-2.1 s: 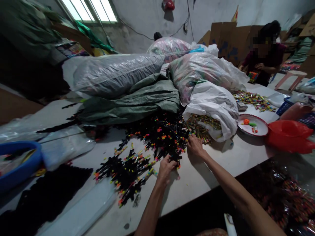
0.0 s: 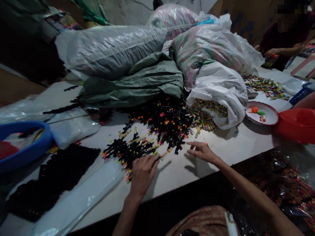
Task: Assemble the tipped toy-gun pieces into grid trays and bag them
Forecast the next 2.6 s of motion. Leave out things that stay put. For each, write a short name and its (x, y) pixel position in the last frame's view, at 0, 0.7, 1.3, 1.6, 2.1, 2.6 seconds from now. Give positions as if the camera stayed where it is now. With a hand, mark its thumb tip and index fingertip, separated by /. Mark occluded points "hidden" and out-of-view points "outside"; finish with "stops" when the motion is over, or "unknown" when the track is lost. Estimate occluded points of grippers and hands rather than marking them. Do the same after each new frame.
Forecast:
black toy-gun piece: hidden (175, 151) (174, 153) (174, 152) (137, 154) hidden
yellow-green toy barrel tip: hidden (188, 148) (185, 151) (184, 151) (149, 152) hidden
left hand: (160, 162)/(162, 157) (182, 151)/(179, 150) (181, 151)/(179, 148) (181, 151)/(179, 149) (147, 152)/(146, 150) (167, 150)/(170, 148)
right hand: (189, 151)/(186, 145) (189, 149)/(187, 147) (186, 155)/(182, 152) (185, 156)/(181, 153) (183, 151)/(181, 144) (192, 131)/(191, 130)

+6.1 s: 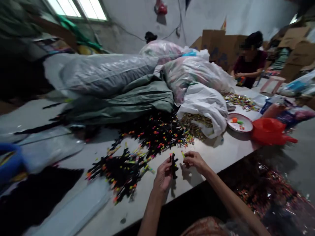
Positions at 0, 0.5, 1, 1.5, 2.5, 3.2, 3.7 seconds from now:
black toy-gun piece: (174, 167) (168, 169) (162, 163) (162, 162) hidden hidden hidden
black toy-gun piece: hidden hidden hidden hidden hidden (167, 149) (172, 162)
yellow-green toy barrel tip: (184, 155) (181, 159) (171, 172) (173, 170) hidden hidden hidden
left hand: (174, 162)/(173, 157) (170, 159)/(168, 161) (154, 152)/(157, 158) (152, 152)/(156, 157) unknown
right hand: (183, 159)/(184, 156) (179, 163)/(180, 158) (172, 169)/(172, 167) (173, 172)/(172, 167) (182, 147)/(180, 144) (193, 142)/(192, 142) (192, 141)/(194, 142)

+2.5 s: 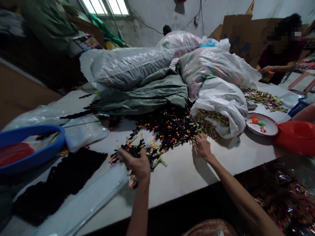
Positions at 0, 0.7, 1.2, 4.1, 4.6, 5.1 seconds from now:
black toy-gun piece: hidden (179, 144) (184, 157) (200, 165) (200, 166) (202, 162)
right hand: (193, 143)/(192, 140) (205, 139)/(205, 140) (205, 139)/(206, 139) (198, 166)/(195, 163) (198, 165)/(195, 164) (199, 162)/(197, 159)

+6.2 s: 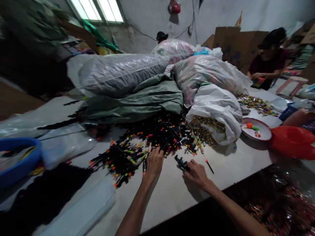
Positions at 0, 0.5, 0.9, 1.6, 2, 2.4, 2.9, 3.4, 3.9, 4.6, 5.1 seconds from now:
black toy-gun piece: hidden (176, 164) (173, 168) (173, 168) (168, 166) (166, 167) (166, 167) (144, 167) (146, 171) stops
yellow-green toy barrel tip: hidden hidden (196, 160) (182, 170) (180, 169) (180, 170) (179, 170) (159, 170) stops
left hand: (163, 155)/(166, 152) (177, 156)/(177, 155) (174, 160)/(172, 159) (179, 171)/(177, 169) (178, 172)/(173, 168) (177, 173)/(171, 168) (176, 172)/(171, 168) (147, 172)/(139, 169) (184, 162)/(182, 157) (186, 170)/(188, 169) (186, 172)/(188, 174)
right hand: (187, 172)/(187, 170) (203, 147)/(203, 147) (193, 161)/(194, 160) (183, 171)/(183, 170) (184, 173)/(182, 170) (182, 176)/(182, 171) (182, 176)/(181, 173) (188, 164)/(187, 159) (201, 148)/(201, 144) (189, 165)/(186, 164) (190, 169)/(187, 167)

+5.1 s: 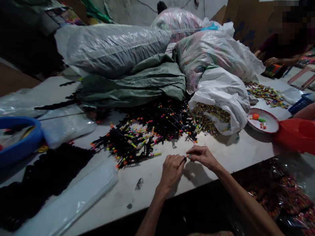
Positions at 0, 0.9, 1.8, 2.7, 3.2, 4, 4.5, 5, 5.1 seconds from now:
black toy-gun piece: (184, 159) (179, 169) (147, 161) (147, 161) (147, 161) (147, 161) hidden hidden hidden
black toy-gun piece: hidden hidden (178, 158) (179, 157) (181, 159) (174, 161) (154, 166) stops
black toy-gun piece: hidden hidden hidden hidden hidden hidden (183, 146) (179, 151) (177, 152)
yellow-green toy barrel tip: hidden hidden hidden (186, 150) (185, 156) (182, 156) (164, 149) stops
left hand: (185, 160)/(186, 162) (183, 170)/(182, 177) (181, 145)/(182, 151) (182, 157)/(183, 161) (181, 159)/(182, 162) (176, 162)/(177, 165) (181, 141)/(185, 145) (183, 149)/(184, 153) (182, 150)/(183, 154)
right hand: (189, 158)/(186, 155) (187, 172)/(183, 171) (196, 130)/(197, 130) (188, 150)/(188, 149) (185, 153)/(188, 149) (187, 154)/(185, 151) (187, 153)/(183, 151) (193, 132)/(190, 133) (190, 136)/(187, 135)

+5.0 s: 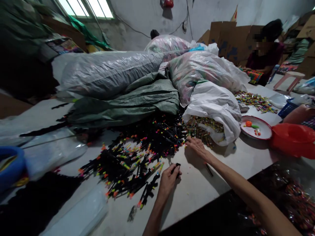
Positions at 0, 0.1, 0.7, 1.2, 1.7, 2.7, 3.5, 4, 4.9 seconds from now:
black toy-gun piece: (176, 169) (174, 170) (180, 174) (181, 191) hidden hidden hidden hidden hidden
black toy-gun piece: hidden hidden hidden hidden hidden hidden (175, 174) (175, 175) (165, 178)
yellow-green toy barrel tip: hidden hidden hidden hidden hidden hidden hidden (182, 166) (180, 182)
pile of tipped black toy guns: (118, 169) (118, 169) (118, 169) (118, 169) (116, 167) (111, 166) stops
left hand: (181, 167)/(181, 171) (179, 168)/(181, 172) (180, 177)/(182, 180) (183, 192)/(181, 205) (162, 176)/(155, 162) (171, 166)/(170, 158) (175, 176)/(177, 176) (178, 175)/(180, 173) (174, 182)/(173, 178)
right hand: (190, 146)/(186, 147) (187, 150)/(183, 149) (183, 174)/(181, 173) (185, 192)/(182, 192) (172, 152)/(173, 139) (183, 171)/(180, 171) (198, 142)/(195, 144) (182, 165)/(182, 162) (178, 181)/(180, 179)

